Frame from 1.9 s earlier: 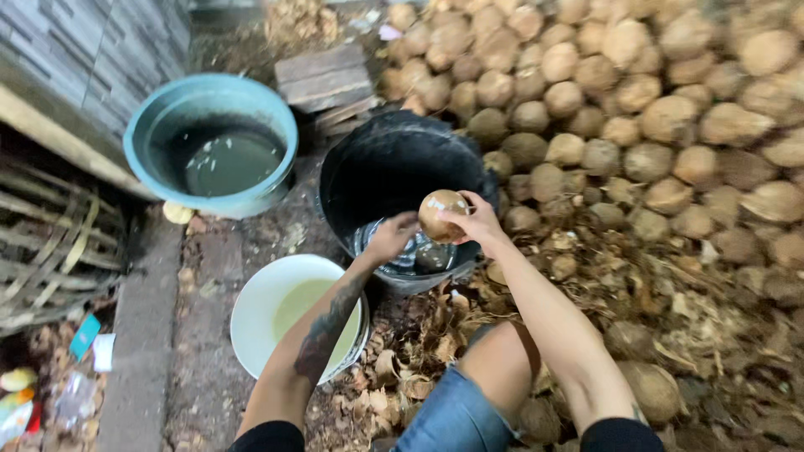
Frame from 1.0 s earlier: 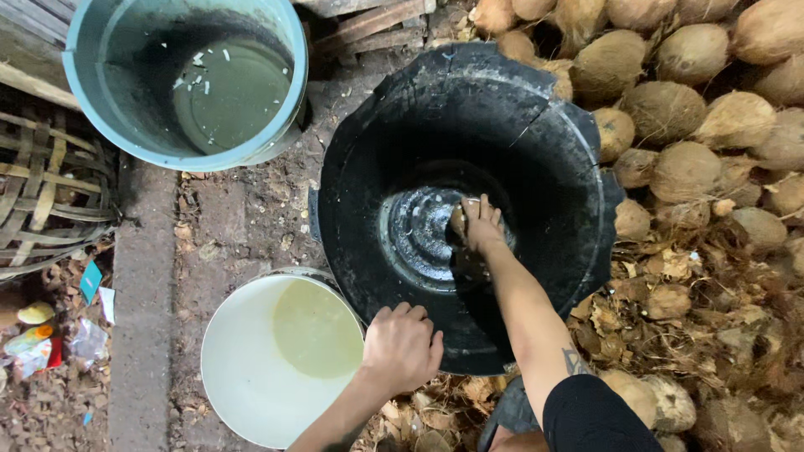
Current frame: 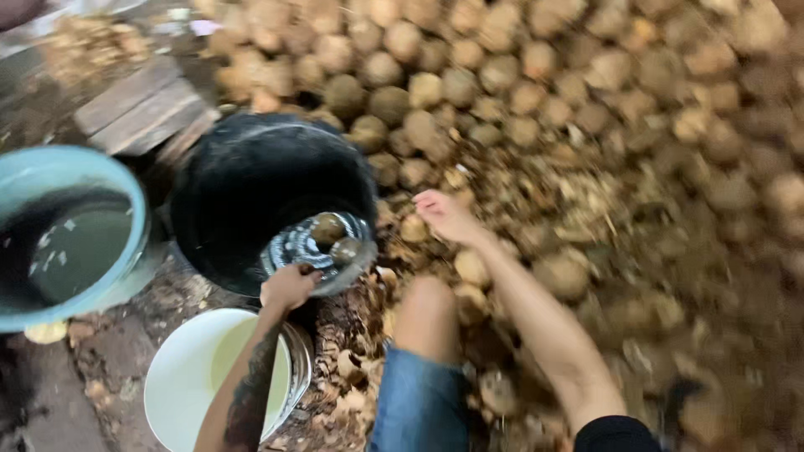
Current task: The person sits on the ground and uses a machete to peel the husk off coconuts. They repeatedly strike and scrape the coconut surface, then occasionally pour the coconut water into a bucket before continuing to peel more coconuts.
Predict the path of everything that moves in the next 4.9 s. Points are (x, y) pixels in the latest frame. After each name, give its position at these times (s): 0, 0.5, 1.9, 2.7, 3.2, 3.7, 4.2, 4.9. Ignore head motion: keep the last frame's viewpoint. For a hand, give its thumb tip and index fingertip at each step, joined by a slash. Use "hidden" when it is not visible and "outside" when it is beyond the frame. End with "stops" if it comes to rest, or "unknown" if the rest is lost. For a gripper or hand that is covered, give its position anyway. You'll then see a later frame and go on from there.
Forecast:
machete: hidden (698, 420) outside outside outside outside outside outside
large fibrous coconut: hidden (616, 392) (612, 395) (554, 402) (557, 405) (555, 401) (554, 404) (555, 390)
left hand: (322, 282)/(317, 279) (478, 226)/(473, 219) (631, 390)/(605, 380) (544, 369)/(560, 376) (545, 376)/(560, 378) (542, 371)/(558, 374) (548, 379)/(558, 382) (537, 356)/(561, 375)
right hand: (420, 221)/(413, 206) (633, 405)/(642, 403) outside outside outside outside outside outside

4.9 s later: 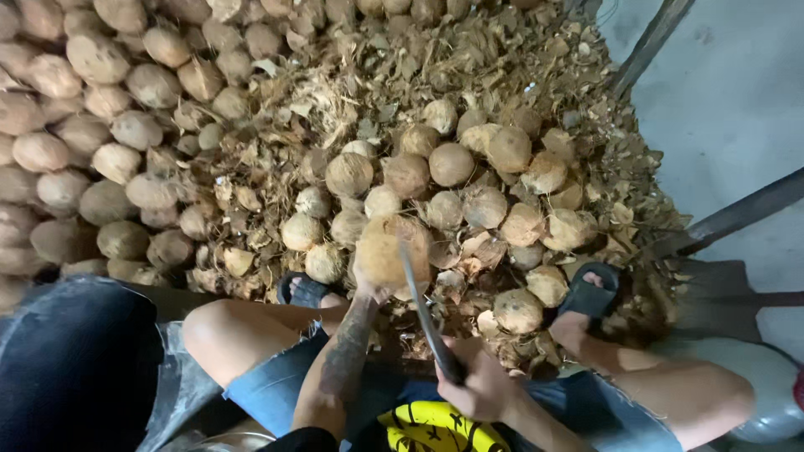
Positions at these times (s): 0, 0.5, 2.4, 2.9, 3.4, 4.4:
machete: (422, 308) (428, 309) (515, 400) (459, 295) (480, 293) (550, 354)
left hand: (354, 251)/(389, 240) (359, 253)/(395, 244) (366, 259)/(396, 246) (371, 261)/(391, 249) (345, 265)/(353, 246) (353, 252)/(383, 237)
right hand: (439, 388)/(447, 387) (436, 349)/(439, 358) (462, 341)/(468, 360) (451, 354)/(459, 357) (469, 327)/(471, 339) (465, 358)/(466, 347)

